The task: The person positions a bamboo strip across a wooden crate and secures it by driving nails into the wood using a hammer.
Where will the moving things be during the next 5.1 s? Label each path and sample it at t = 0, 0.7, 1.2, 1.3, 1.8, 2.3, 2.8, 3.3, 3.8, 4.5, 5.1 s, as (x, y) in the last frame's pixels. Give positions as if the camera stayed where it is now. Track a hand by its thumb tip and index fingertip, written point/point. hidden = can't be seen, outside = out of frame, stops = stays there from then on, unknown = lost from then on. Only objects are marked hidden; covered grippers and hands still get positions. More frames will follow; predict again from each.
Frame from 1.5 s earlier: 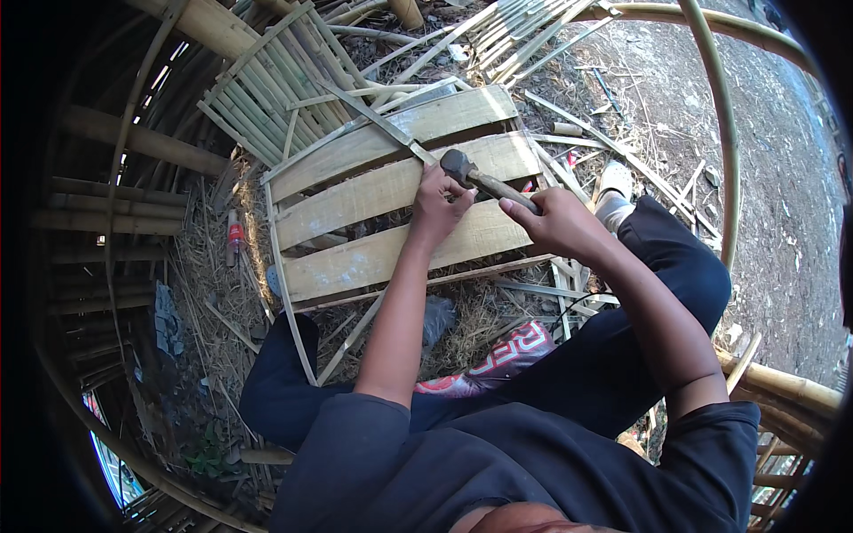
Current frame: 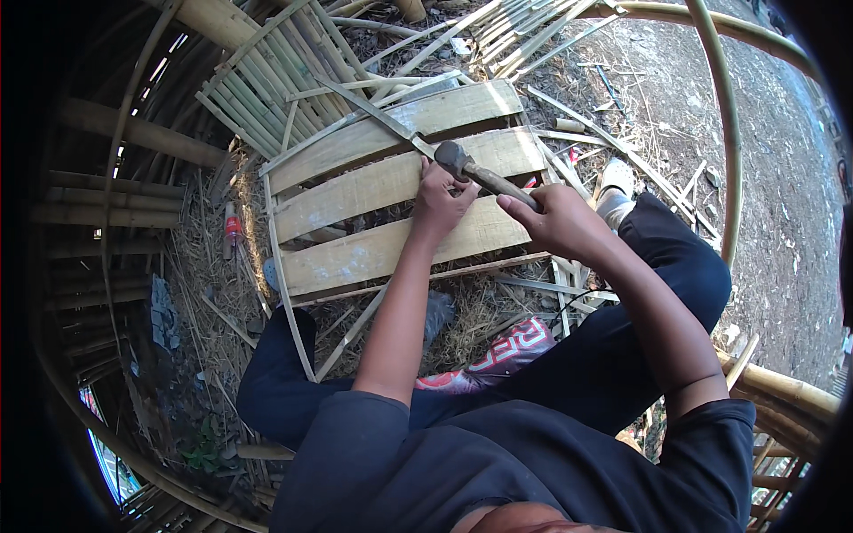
wooden-handled hammer: (482, 176) (488, 176) (488, 159) (488, 161) (496, 180) (487, 178) (491, 168) (491, 168) (494, 181) (493, 168) (489, 184)
right hand: (500, 205)/(541, 231) (503, 200)/(543, 229) (503, 186)/(539, 225) (501, 185)/(539, 221) (503, 202)/(542, 232) (503, 202)/(536, 228) (507, 199)/(539, 229) (505, 196)/(537, 226) (504, 202)/(533, 229) (505, 200)/(534, 229) (505, 210)/(538, 235)

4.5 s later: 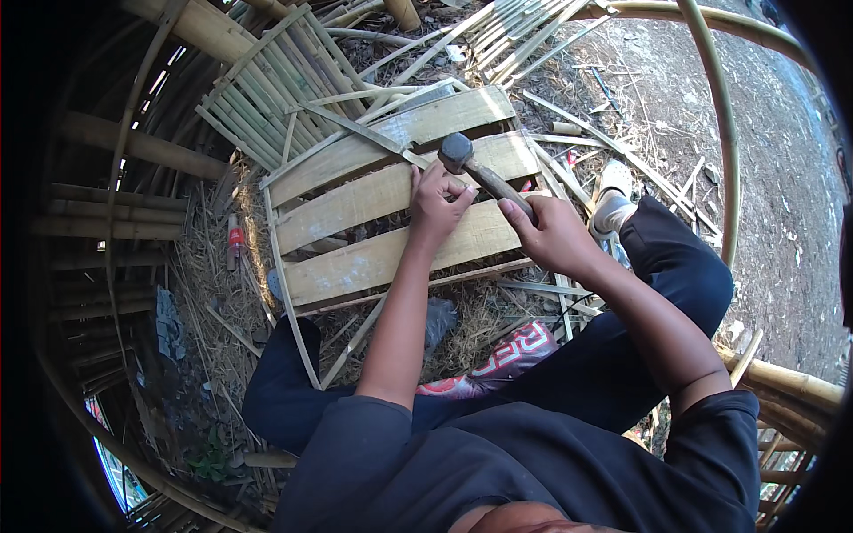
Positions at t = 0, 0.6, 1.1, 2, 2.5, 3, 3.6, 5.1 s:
wooden-handled hammer: (485, 176) (483, 192) (478, 185) (481, 180) (486, 192) (478, 193) (502, 157) (491, 157)
left hand: (472, 193)/(458, 199) (472, 192)/(456, 195) (469, 192)/(458, 196) (473, 193)/(459, 196) (475, 191)/(461, 195) (471, 194)/(461, 177) (467, 191)/(458, 188) (455, 188)/(462, 179)
right hand: (498, 207)/(528, 235) (499, 217)/(533, 240) (497, 213)/(531, 237) (497, 208)/(531, 231) (499, 209)/(535, 235) (494, 212)/(529, 237) (507, 180)/(532, 185) (471, 204)/(480, 194)

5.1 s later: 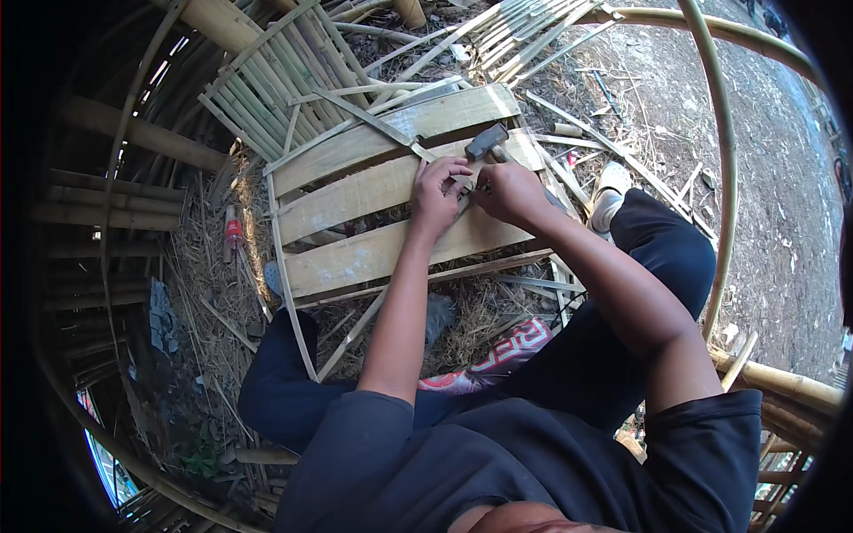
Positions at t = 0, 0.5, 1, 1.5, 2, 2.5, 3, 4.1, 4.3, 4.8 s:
wooden-handled hammer: (500, 153) (500, 153) (500, 153) (500, 153) (500, 153) (502, 158) (511, 151) (516, 170) (522, 149) (518, 156)
left hand: (460, 183)/(467, 174) (464, 182)/(469, 175) (468, 182)/(471, 176) (467, 178)/(470, 174) (433, 113)/(405, 108) (436, 129)/(421, 121) stops
right hand: (475, 198)/(484, 189) (478, 196)/(488, 188) (482, 196)/(489, 187) (483, 193)/(488, 191) (478, 195)/(485, 193) (499, 178)/(524, 173) (526, 178)/(547, 194) (529, 207)/(555, 228) (534, 184)/(558, 196) (527, 185)/(544, 183)

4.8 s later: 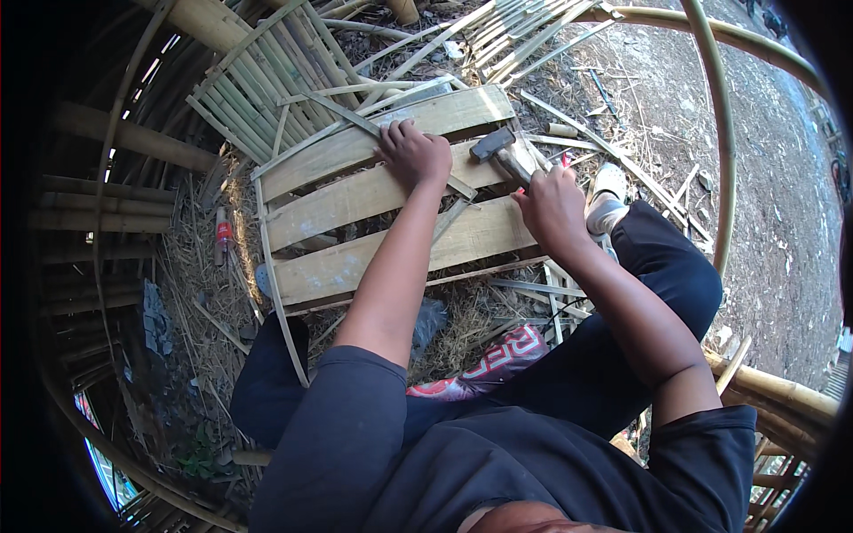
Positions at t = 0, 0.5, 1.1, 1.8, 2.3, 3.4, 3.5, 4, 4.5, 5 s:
wooden-handled hammer: (513, 165) (484, 160) stops
right hand: (523, 191)/(540, 190) (488, 207)/(490, 208) (490, 192)/(487, 193) (488, 192)/(489, 197) (476, 192)/(478, 192) (467, 187)/(482, 184) (472, 186)/(484, 185) (489, 192)/(492, 197) (484, 199)/(488, 204) (486, 202)/(488, 203)

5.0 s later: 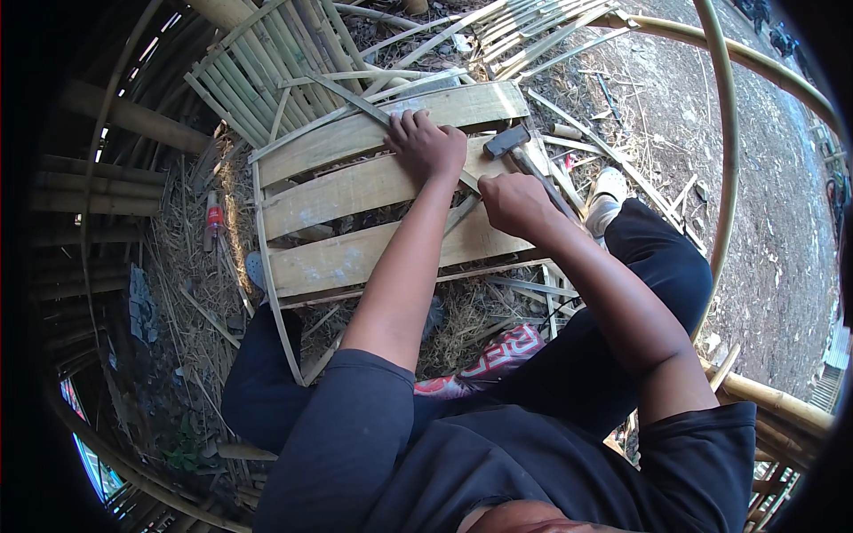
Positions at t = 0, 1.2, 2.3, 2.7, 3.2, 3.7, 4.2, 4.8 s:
wooden-handled hammer: (526, 165) (526, 165) (526, 165) (526, 165) (526, 165) (526, 165) (526, 165) (555, 157)
right hand: (494, 199)/(495, 201) (491, 202)/(493, 205) (486, 200)/(490, 204) (486, 198)/(489, 202) (488, 202)/(489, 203) (484, 197)/(487, 199) (481, 175)/(507, 179) (535, 167)/(555, 177)

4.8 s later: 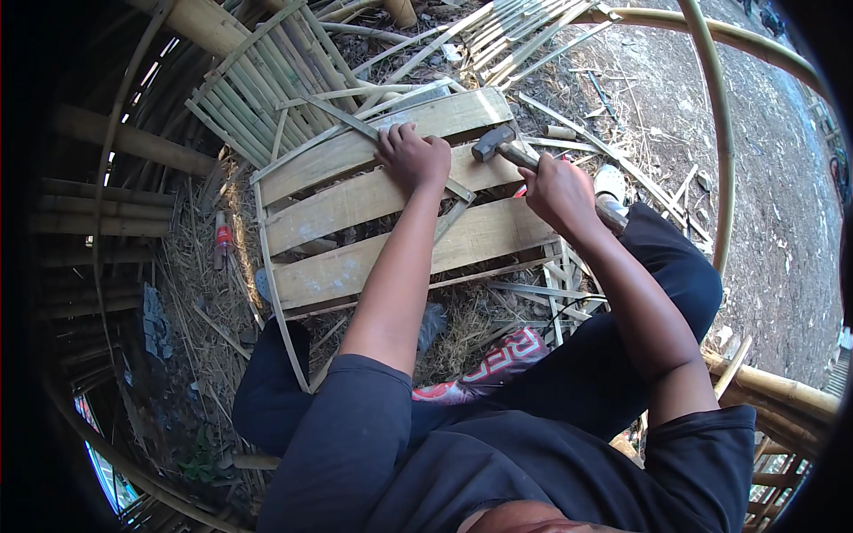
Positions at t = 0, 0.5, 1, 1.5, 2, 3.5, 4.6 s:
wooden-handled hammer: (521, 159) (491, 178) (492, 188) (496, 179) (490, 187) (436, 173) (452, 175)
right hand: (523, 169)/(545, 179) (504, 191)/(545, 229) (506, 204)/(548, 236) (509, 197)/(544, 232) (500, 205)/(536, 239) (483, 193)/(527, 234) (491, 204)/(534, 235)

